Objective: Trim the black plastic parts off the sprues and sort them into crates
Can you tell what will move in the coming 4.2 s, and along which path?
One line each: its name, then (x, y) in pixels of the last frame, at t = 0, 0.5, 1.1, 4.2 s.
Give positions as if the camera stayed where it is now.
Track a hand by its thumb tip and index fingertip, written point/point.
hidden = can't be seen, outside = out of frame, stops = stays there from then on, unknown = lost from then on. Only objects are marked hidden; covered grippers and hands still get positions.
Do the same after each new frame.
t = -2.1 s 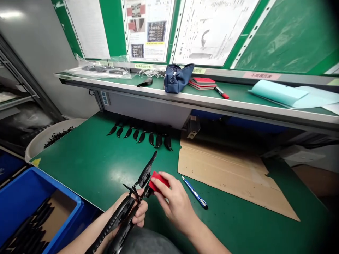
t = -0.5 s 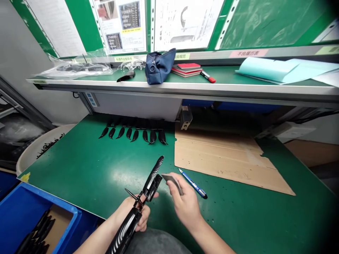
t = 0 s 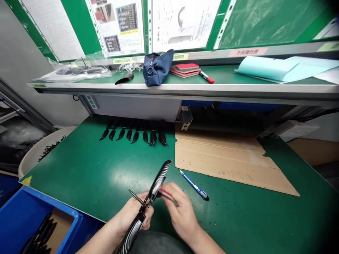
black plastic sprue with curved parts: (144, 205) (149, 218) (148, 214) hidden
left hand: (150, 192)/(161, 193) (156, 205)/(155, 180) (162, 210)/(147, 201) unknown
right hand: (167, 196)/(159, 190) (166, 201)/(163, 184) (178, 196)/(172, 201) unknown

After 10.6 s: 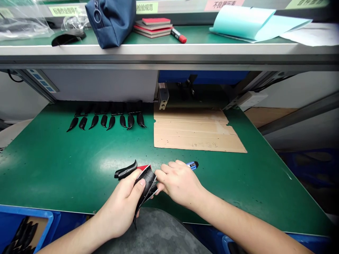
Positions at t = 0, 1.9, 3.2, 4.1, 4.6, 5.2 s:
blue utility knife: (190, 167) hidden outside (107, 214) (142, 197) (182, 177)
curved black plastic shell: (146, 188) outside hidden hidden hidden hidden
curved black plastic shell: (126, 170) hidden (131, 176) (97, 188) (97, 186) (130, 190)
right hand: (152, 184)/(163, 180) outside outside (100, 209)/(97, 205) (96, 217)/(113, 191) (149, 201)/(157, 192)

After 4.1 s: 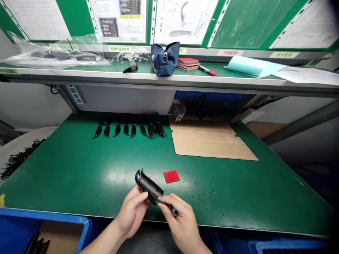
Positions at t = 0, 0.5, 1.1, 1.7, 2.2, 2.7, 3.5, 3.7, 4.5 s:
blue utility knife: (169, 207) (197, 192) (226, 175) (228, 172) hidden hidden (220, 175) (217, 174) (216, 179)
curved black plastic shell: (149, 187) (154, 183) (194, 184) (200, 182) (199, 185) (204, 185) (192, 174) stops
left hand: (147, 191)/(150, 180) (160, 192)/(150, 172) (201, 192)/(189, 175) (209, 190)/(194, 174) (207, 193)/(194, 176) (212, 191)/(197, 178) (198, 177)/(186, 164) (201, 178)/(189, 164) (198, 177)/(183, 164)
right hand: (161, 204)/(157, 201) (174, 203)/(172, 186) (210, 192)/(205, 189) (222, 190)/(205, 185) (218, 191)/(214, 197) (232, 189)/(215, 193) (196, 187)/(195, 183) (194, 185)/(196, 186) (196, 185)/(190, 184)

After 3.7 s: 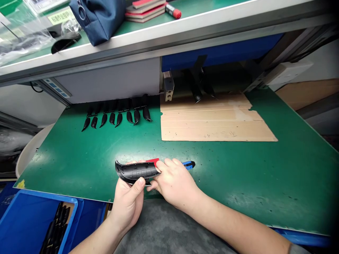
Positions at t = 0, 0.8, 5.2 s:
blue utility knife: (184, 166) (179, 173) hidden
left hand: (144, 176)/(137, 160) (140, 175)/(134, 158) (147, 154)/(151, 152)
right hand: (150, 180)/(156, 179) (144, 182)/(149, 177) unknown

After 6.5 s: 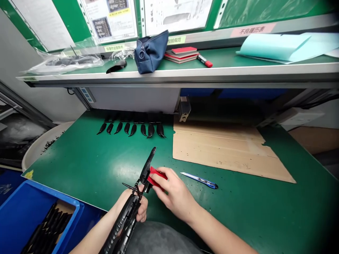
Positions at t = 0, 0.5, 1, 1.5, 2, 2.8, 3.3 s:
red sanding pad: (156, 177) (155, 187) (168, 171) (166, 179) (175, 185) hidden hidden
black plastic sprue with curved parts: (136, 192) (140, 187) (144, 185) (144, 186) (140, 184) (150, 201) (147, 171)
left hand: (145, 184)/(140, 210) (148, 180)/(145, 201) (150, 178)/(158, 185) (152, 178)/(159, 192) (149, 171)/(155, 169) (154, 193)/(142, 191) (143, 173)/(144, 179)
right hand: (155, 193)/(146, 183) (161, 187)/(152, 179) (163, 177)/(161, 175) (168, 178)/(160, 174) (175, 190)/(169, 178) (170, 183)/(166, 185) (154, 179)/(153, 167)

